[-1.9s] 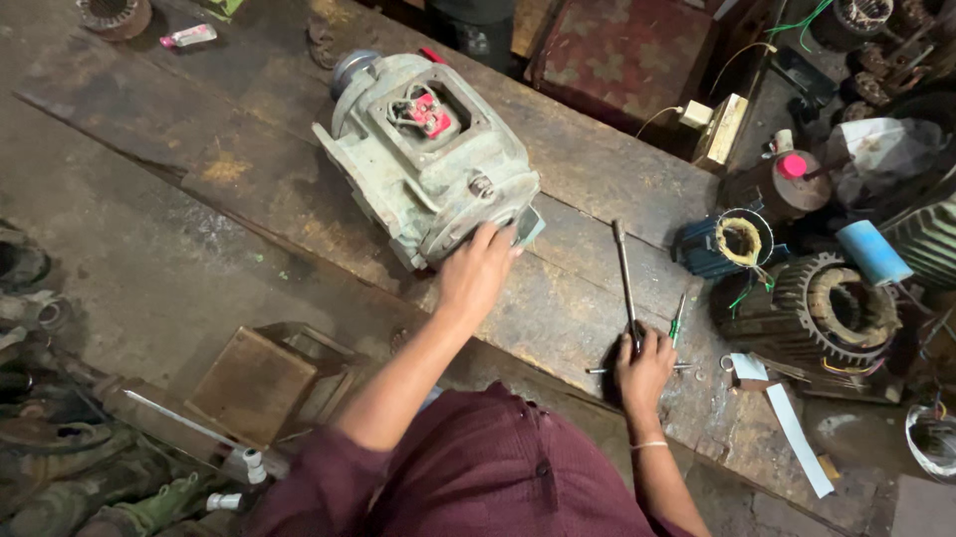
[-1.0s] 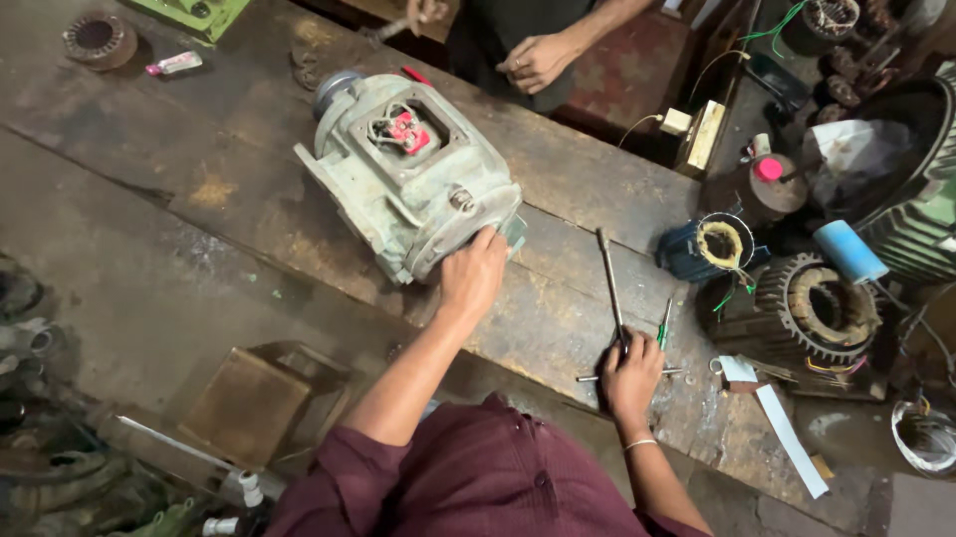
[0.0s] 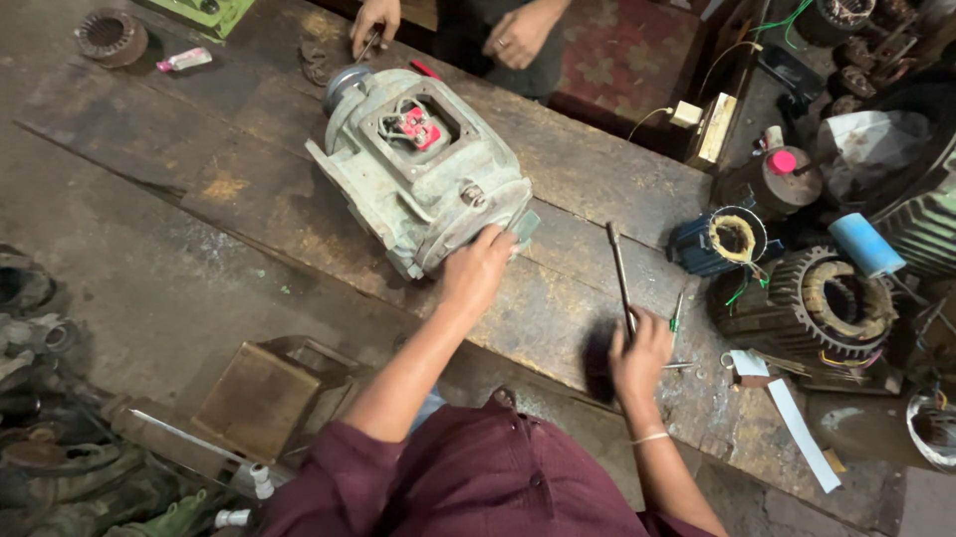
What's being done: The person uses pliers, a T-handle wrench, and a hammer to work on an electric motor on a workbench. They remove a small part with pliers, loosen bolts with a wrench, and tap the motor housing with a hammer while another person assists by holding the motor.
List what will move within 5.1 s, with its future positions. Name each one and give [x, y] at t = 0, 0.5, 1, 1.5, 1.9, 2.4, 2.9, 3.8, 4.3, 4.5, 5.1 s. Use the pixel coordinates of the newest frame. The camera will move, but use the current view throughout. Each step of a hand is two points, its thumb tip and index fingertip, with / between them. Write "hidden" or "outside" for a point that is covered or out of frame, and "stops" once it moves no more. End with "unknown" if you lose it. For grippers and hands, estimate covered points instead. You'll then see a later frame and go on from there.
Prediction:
grey-green electric motor: [420, 169] [420, 169] [420, 169] [420, 169] [420, 169] [420, 169] [420, 169] [426, 173] [440, 161] [441, 158] [442, 151]
red-handled pliers: [423, 69] [423, 69] [423, 69] [519, 177] [554, 233] [586, 268] [572, 219] [530, 206] [426, 236] [406, 211] [435, 169]
small grey-green cooling fan: [520, 230] [498, 248] [499, 249] [516, 249] [516, 246] [518, 240] [518, 238] [371, 238] stops
left hand: [508, 253]/[511, 241] [485, 288]/[476, 257] [477, 287]/[476, 256] [450, 305]/[455, 278] [496, 280]/[491, 247] [503, 266]/[505, 238] [513, 264]/[503, 243] [378, 179]/[370, 167] [369, 80]/[363, 50] [373, 38]/[375, 17] [348, 48]/[349, 28]
right hand: [618, 323]/[633, 306] [519, 246]/[506, 239] [515, 245]/[510, 234] [559, 244]/[547, 227] [575, 273]/[565, 265] [592, 285]/[586, 286] [589, 242]/[578, 232] [567, 268]/[565, 253] [448, 304]/[451, 293] [449, 287]/[454, 275] [492, 231]/[496, 219]

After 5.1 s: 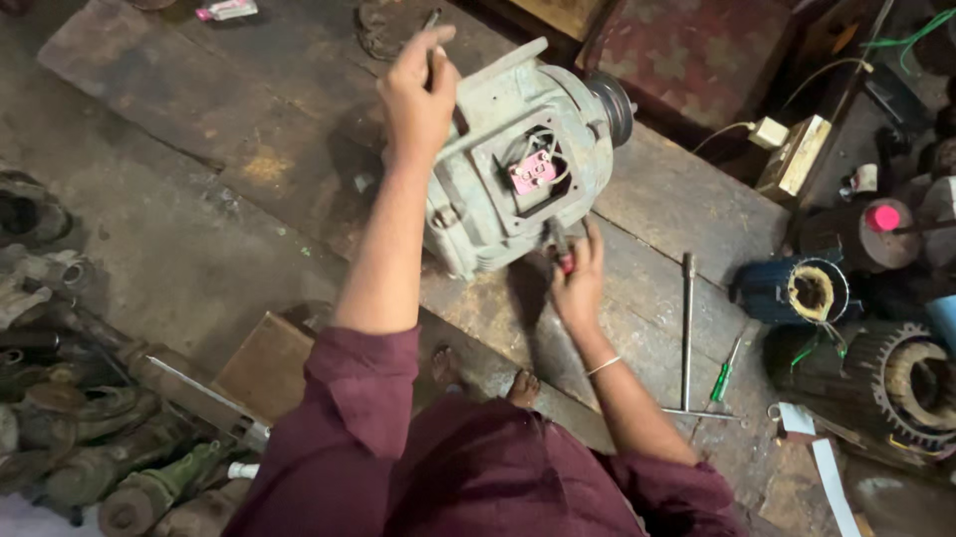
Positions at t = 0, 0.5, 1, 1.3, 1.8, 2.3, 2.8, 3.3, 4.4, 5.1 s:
grey-green electric motor: [512, 161] [502, 161] [502, 161] [502, 161] [502, 161] [502, 161] [502, 161] [498, 155] [496, 158] [527, 181]
red-handled pliers: [563, 257] [594, 280] [569, 307] [550, 334] [554, 350] [545, 350] [543, 339] [504, 331] [660, 333] [641, 319]
small grey-green cooling fan: [446, 280] [446, 280] [446, 280] [446, 283] [484, 305] [483, 297] [485, 301] [447, 279] [432, 269] [489, 300]
left hand: [440, 52]/[445, 30] [428, 153]/[381, 112] [363, 222]/[372, 201] [401, 223]/[394, 224] [431, 250]/[410, 246] [424, 248]/[420, 246] [420, 247]/[415, 243] [374, 231]/[401, 231] [371, 225]/[378, 213] [435, 281]/[441, 267]
right hand: [559, 261]/[567, 250] [573, 295]/[591, 292] [559, 334]/[563, 320] [550, 362]/[545, 346] [558, 372]/[553, 360] [552, 367]/[550, 359] [540, 355]/[540, 347] [504, 346]/[491, 337] [656, 352]/[657, 330] [596, 334]/[608, 308]

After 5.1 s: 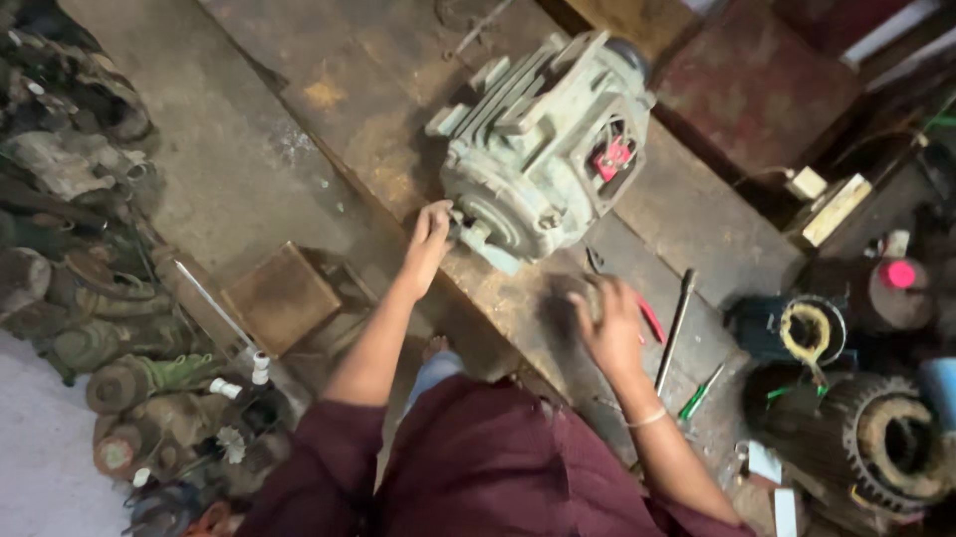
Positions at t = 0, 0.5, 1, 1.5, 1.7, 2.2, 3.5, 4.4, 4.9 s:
grey-green electric motor: [545, 146] [553, 153] [570, 168] [569, 158] [569, 158] [569, 158] [572, 165] [558, 170] [558, 170]
T-handle socket wrench: [672, 337] [672, 337] [672, 337] [672, 337] [672, 337] [672, 337] [687, 362] [597, 350] [602, 345]
small grey-green cooling fan: [481, 243] [491, 258] [511, 275] [509, 280] [484, 309] [634, 348] [651, 284] stops
left hand: [438, 218]/[447, 211] [463, 216]/[464, 215] [490, 240]/[488, 244] [483, 246]/[481, 252] [476, 283]/[475, 279] [442, 235]/[448, 230] [513, 188]/[507, 179] [546, 310]/[546, 284] [586, 333]/[589, 312]
right hand: [572, 298]/[590, 276] [477, 280]/[510, 260] [510, 292]/[529, 277] [511, 304]/[523, 286] [475, 309]/[490, 286] [641, 360]/[640, 360] [676, 428]/[661, 399] [618, 450]/[606, 425] [632, 447]/[617, 422]

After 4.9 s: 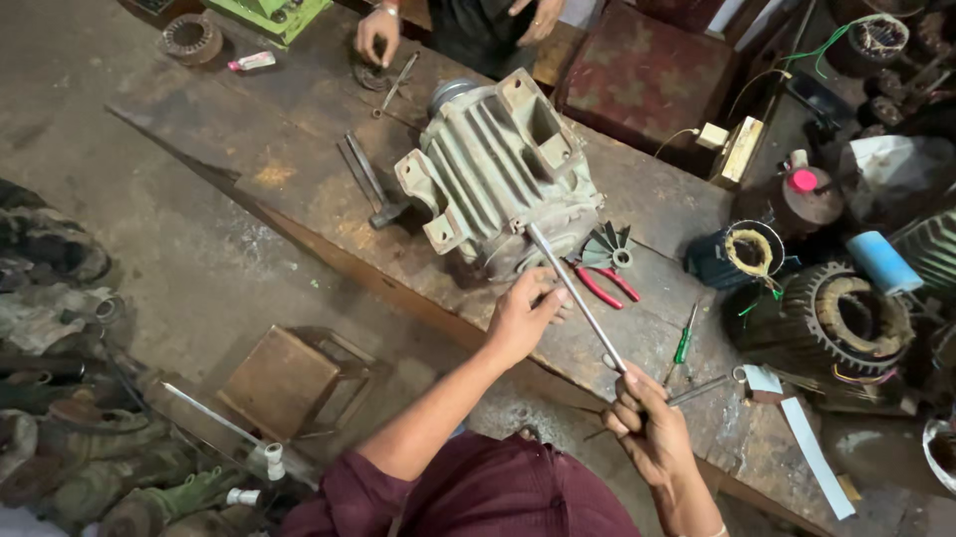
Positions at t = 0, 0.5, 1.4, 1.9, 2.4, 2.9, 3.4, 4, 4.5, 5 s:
T-handle socket wrench: [581, 306] [570, 314] [573, 338] [582, 339] [586, 340] [579, 344] [585, 346] [630, 388] [671, 406] [618, 390]
left hand: [561, 295]/[558, 277] [560, 305]/[541, 288] [579, 313]/[589, 313] [581, 302]/[585, 313] [579, 299]/[580, 311] [577, 292]/[578, 306] [579, 295]/[581, 300] [514, 252]/[525, 258] [483, 305]/[486, 324] [406, 262]/[403, 261]
right hand: [632, 380]/[613, 365] [621, 381]/[596, 370] [596, 482]/[597, 464] [599, 487]/[572, 461] [608, 451]/[598, 423] [616, 457]/[613, 456] [637, 414]/[657, 376] [697, 475]/[695, 464] [713, 487]/[707, 477] [672, 467]/[666, 456]

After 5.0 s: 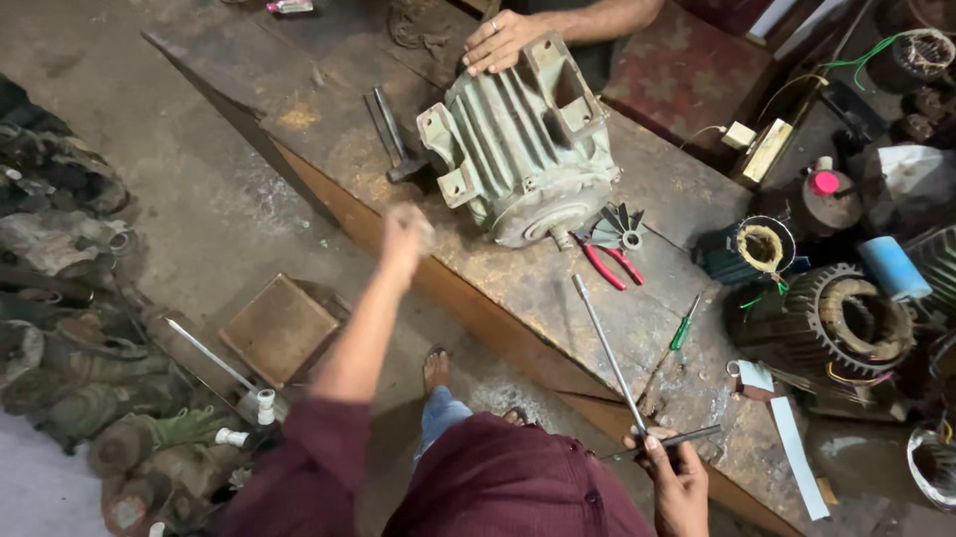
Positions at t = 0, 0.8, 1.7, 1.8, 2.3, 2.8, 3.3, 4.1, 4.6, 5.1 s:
T-handle socket wrench: [609, 357] [541, 324] [530, 312] [532, 319] [527, 315] [516, 334] [516, 333] [523, 330] [508, 318] [520, 310]
left hand: [418, 216]/[415, 215] [528, 291]/[531, 293] [527, 284]/[519, 288] [559, 305]/[542, 306] [620, 381]/[603, 394] [613, 375]/[600, 385] [616, 378]/[604, 385] [619, 378]/[603, 385] [547, 372]/[545, 371] [528, 328]/[533, 332]
right hand: [652, 443]/[648, 433] [594, 395]/[591, 384] [573, 378]/[562, 378] [570, 373]/[560, 376] [555, 373]/[557, 373] [537, 386]/[549, 395] [538, 380]/[550, 381] [545, 382]/[558, 385] [514, 389]/[523, 381] [560, 381]/[557, 350]

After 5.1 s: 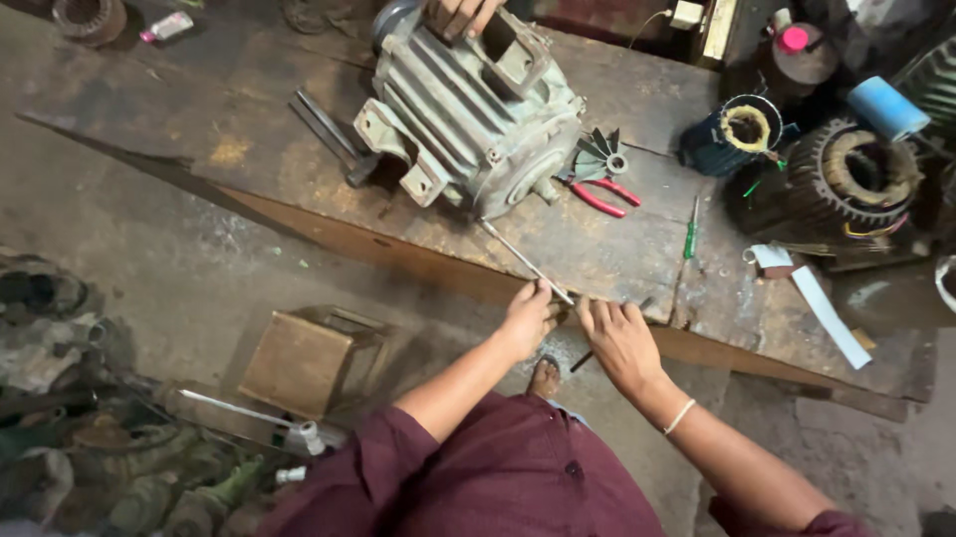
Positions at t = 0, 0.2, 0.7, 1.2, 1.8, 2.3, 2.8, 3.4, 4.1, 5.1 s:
T-handle socket wrench: [536, 272] [536, 284] [542, 284] [539, 290] [543, 288] [549, 281] [531, 294] [545, 289] stops
left hand: [548, 285]/[554, 287] [545, 288]/[548, 291] [535, 265]/[550, 275] [534, 270]/[544, 283] [531, 265]/[544, 274] [534, 255]/[548, 265] [520, 268]/[532, 277] [536, 262]/[545, 274] [533, 253]/[543, 264] [544, 273]/[554, 290]
right hand: [601, 329]/[588, 300] [619, 360]/[637, 338] [601, 355]/[586, 320] [610, 366]/[585, 353] [604, 370]/[588, 341] [619, 364]/[617, 319] [605, 349]/[603, 334] [615, 334]/[606, 349] [613, 334]/[600, 342] [586, 352]/[589, 335]

